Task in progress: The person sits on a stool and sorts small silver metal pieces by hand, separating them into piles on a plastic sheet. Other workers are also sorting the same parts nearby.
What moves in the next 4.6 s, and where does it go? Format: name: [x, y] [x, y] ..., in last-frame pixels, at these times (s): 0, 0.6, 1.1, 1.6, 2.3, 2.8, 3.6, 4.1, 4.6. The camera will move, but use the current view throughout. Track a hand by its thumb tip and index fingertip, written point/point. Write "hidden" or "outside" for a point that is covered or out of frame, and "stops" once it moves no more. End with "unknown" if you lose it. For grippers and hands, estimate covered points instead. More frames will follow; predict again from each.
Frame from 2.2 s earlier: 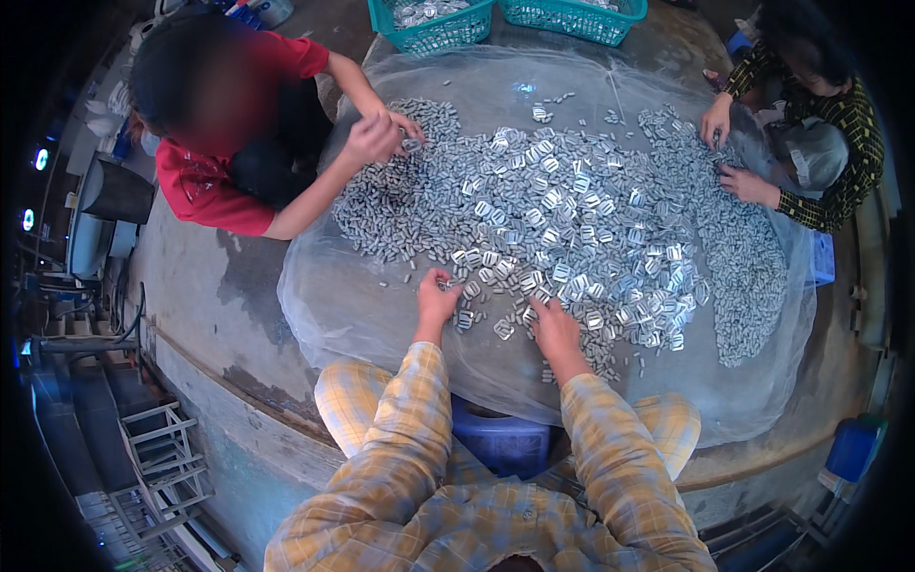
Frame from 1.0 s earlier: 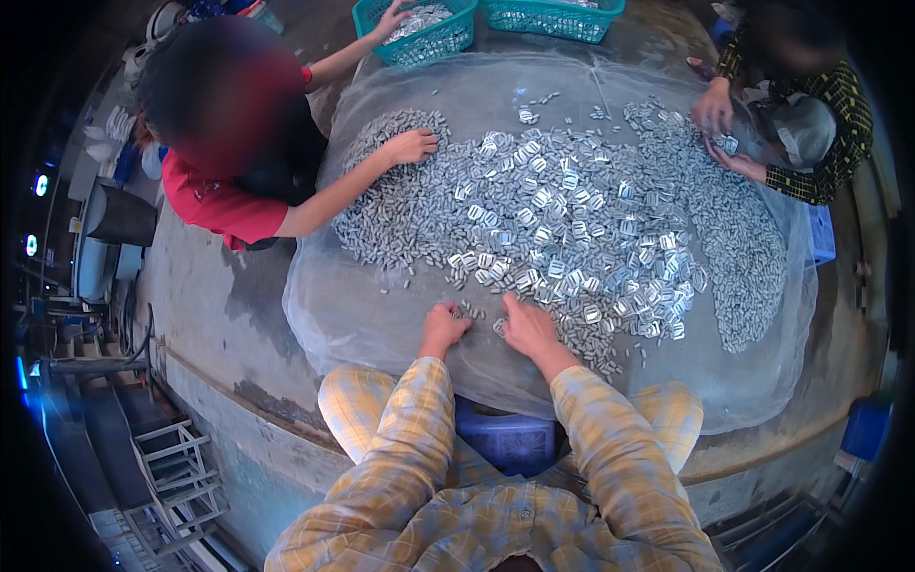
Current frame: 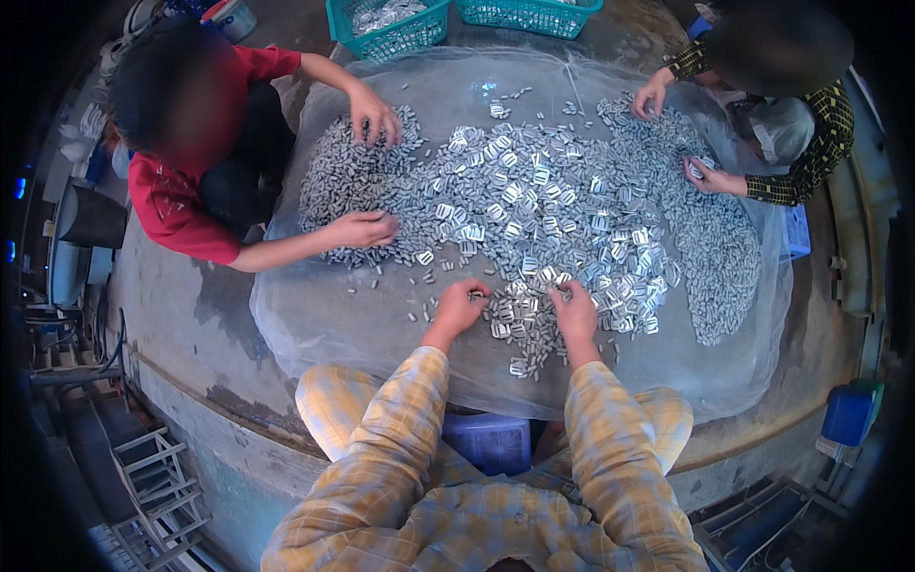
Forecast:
handful of silver metal buckles: [476, 296] [508, 305] [479, 320] [491, 326] [512, 335] [485, 326] [503, 302] [522, 280] outside
left hand: [487, 305]/[489, 290] [509, 317]/[509, 304] [487, 336]/[484, 315] [497, 336]/[497, 318] [519, 345]/[515, 326] [491, 317]/[482, 306] [503, 295]/[506, 281] [499, 266]/[524, 259] [375, 3]/[393, 23]
right hand: [552, 291]/[564, 291] [548, 305]/[554, 307] [531, 310]/[542, 290] [569, 285]/[558, 289] [540, 333]/[552, 327] [514, 354]/[525, 347] [556, 273]/[562, 270] [531, 273]/[542, 258] [650, 233]/[648, 227]

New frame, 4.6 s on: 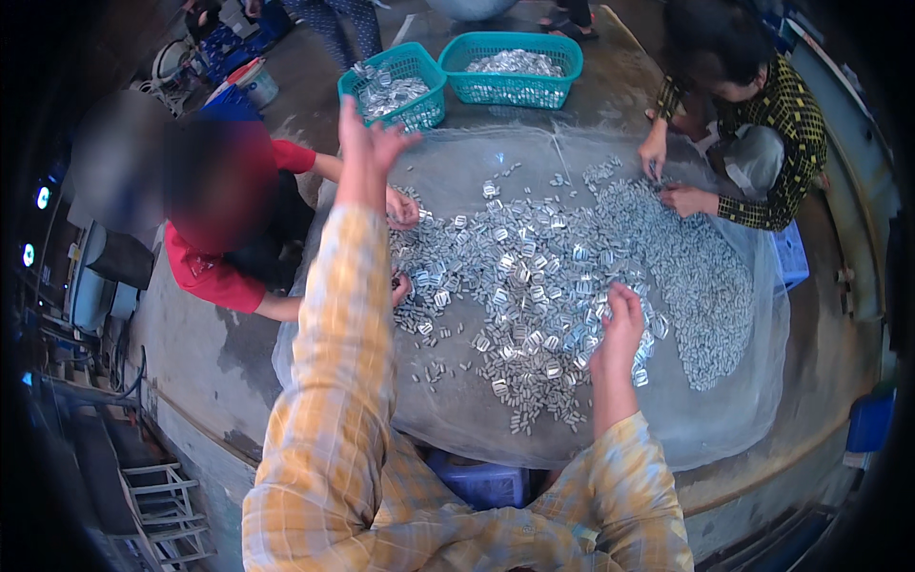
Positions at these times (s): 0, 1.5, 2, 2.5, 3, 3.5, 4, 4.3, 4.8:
left hand: [362, 111]/[382, 122] [582, 376]/[609, 350] [519, 356]/[537, 334] [591, 360]/[608, 333] [577, 286]/[590, 255] [475, 343]/[496, 321] [461, 358]/[453, 323] [479, 374]/[463, 313] [469, 358]/[468, 340]
right hand: [612, 293]/[612, 287] [722, 305]/[715, 297] [763, 342]/[756, 336] [758, 329]/[754, 324] [735, 303]/[731, 298] [647, 286]/[648, 284] [524, 369]/[539, 330] [538, 358]/[540, 335] [518, 353]/[526, 329]

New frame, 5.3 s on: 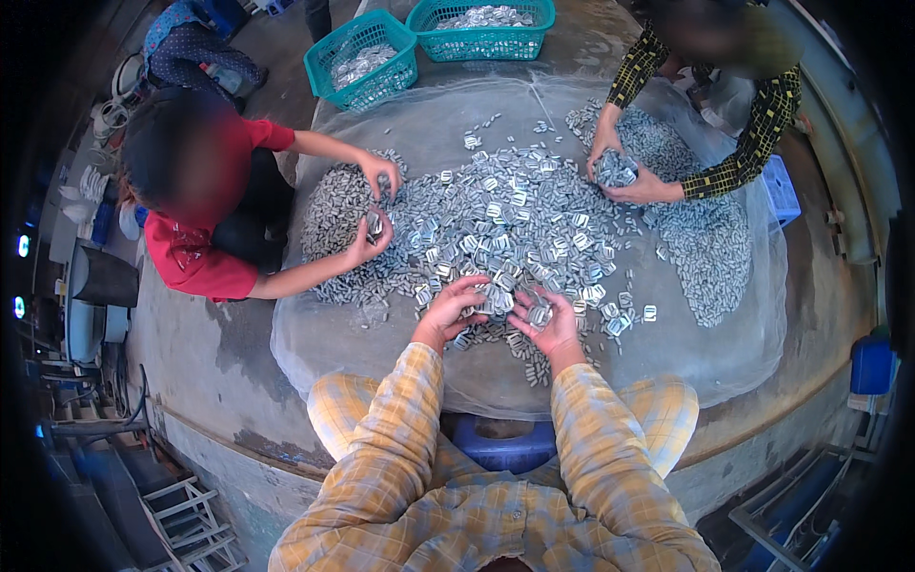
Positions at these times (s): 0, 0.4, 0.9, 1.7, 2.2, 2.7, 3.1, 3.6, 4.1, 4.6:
handful of silver metal buckles: [512, 303] [508, 309] [506, 311] [488, 312] [372, 101] hidden hidden hidden hidden hidden
left hand: [483, 300]/[487, 281] [481, 291]/[493, 284] [489, 298]/[485, 286] [470, 299]/[482, 292] [342, 112]/[374, 107] [479, 278]/[476, 275] [495, 319]/[490, 312] [516, 314]/[509, 293] [499, 329]/[489, 294] [506, 338]/[507, 303]
right hand: [547, 291]/[533, 286] [535, 298]/[521, 295] [528, 295]/[516, 294] [560, 295]/[526, 280] [587, 307]/[571, 304] [533, 328]/[548, 318] [532, 317]/[542, 314] [538, 327]/[560, 320] [530, 331]/[550, 320] [537, 322]/[542, 312]

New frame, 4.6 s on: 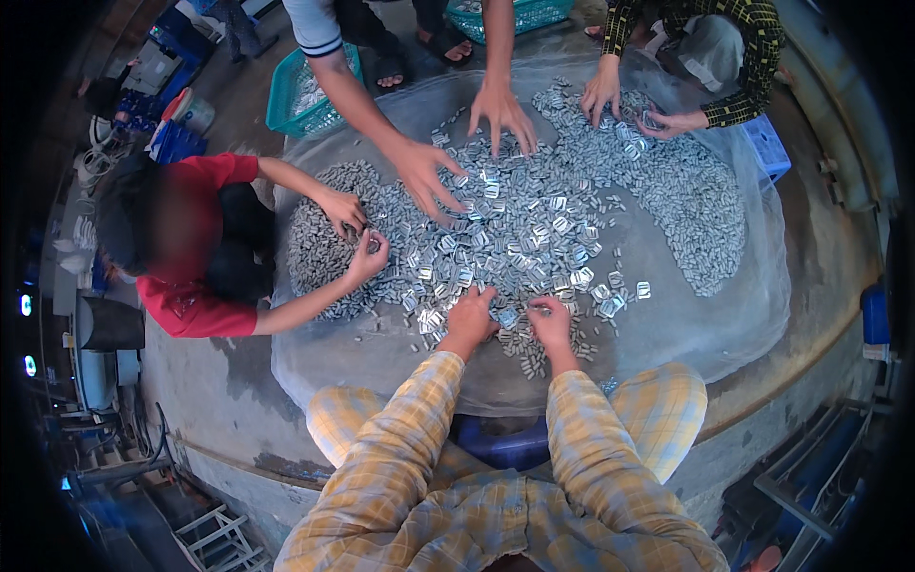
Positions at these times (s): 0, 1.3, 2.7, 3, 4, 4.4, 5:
handful of silver metal buckles: [506, 316] [499, 304] [491, 311] [498, 311] [457, 310] [478, 314] [499, 317]
left hand: [498, 333]/[494, 297] [461, 285]/[483, 272] [474, 295]/[487, 285] [474, 302]/[488, 289] [435, 306]/[448, 294] [456, 306]/[471, 299] [477, 303]/[499, 297]
right hand: [527, 312]/[531, 301] [531, 299]/[521, 283] [508, 292]/[496, 293] [556, 279]/[535, 269] [573, 286]/[565, 287] [574, 295]/[566, 295] [581, 294]/[570, 296]

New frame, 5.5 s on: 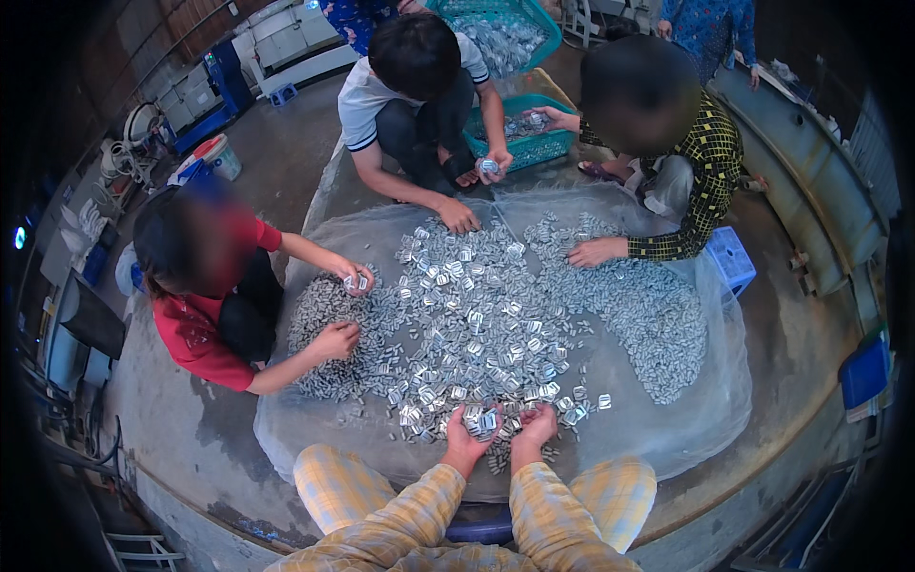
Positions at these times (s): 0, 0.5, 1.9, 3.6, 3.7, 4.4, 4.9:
handful of silver metal buckles: hidden hidden hidden [539, 394] [541, 405] [518, 396] [549, 352]
left hand: [461, 405]/[480, 402] [467, 401]/[487, 399] [515, 390]/[515, 385] [544, 403]/[541, 389] [536, 420]/[543, 397] [524, 395]/[529, 386] [553, 351]/[546, 337]
right hand: [544, 405]/[538, 404] [575, 343]/[568, 344] [601, 385]/[604, 372] [583, 408]/[585, 402] [587, 418]/[587, 411] [595, 414]/[596, 404] [562, 325]/[539, 331]

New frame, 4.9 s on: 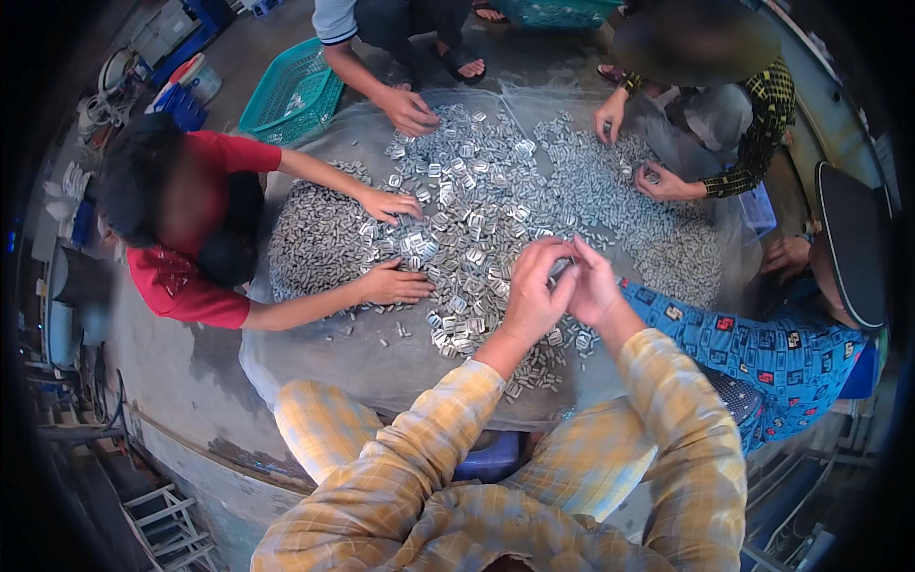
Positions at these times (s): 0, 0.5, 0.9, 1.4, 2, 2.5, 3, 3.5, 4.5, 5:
handful of silver metal buckles: [562, 270] [569, 280] [605, 273] [600, 261] [591, 265] [579, 266] [562, 265] [541, 273] [405, 215] hidden
small bunch of silver metal buckles: hidden hidden hidden hidden hidden [480, 306] [451, 309] [421, 304] hidden hidden
left hand: [569, 271]/[562, 253] [506, 296]/[495, 272] [503, 346]/[508, 317] [498, 334]/[506, 296] [510, 361]/[524, 300] [479, 327]/[488, 291] [450, 308]/[448, 286] [414, 292]/[424, 281] [373, 210]/[385, 192] [424, 245]/[419, 226]
right hand: [578, 240]/[550, 243] [592, 254]/[568, 250] [630, 253]/[612, 244] [625, 241]/[608, 234] [613, 238]/[597, 236] [599, 239]/[584, 238] [579, 236]/[562, 237] [554, 242]/[538, 245] [524, 242]/[531, 220] [492, 290]/[499, 279]

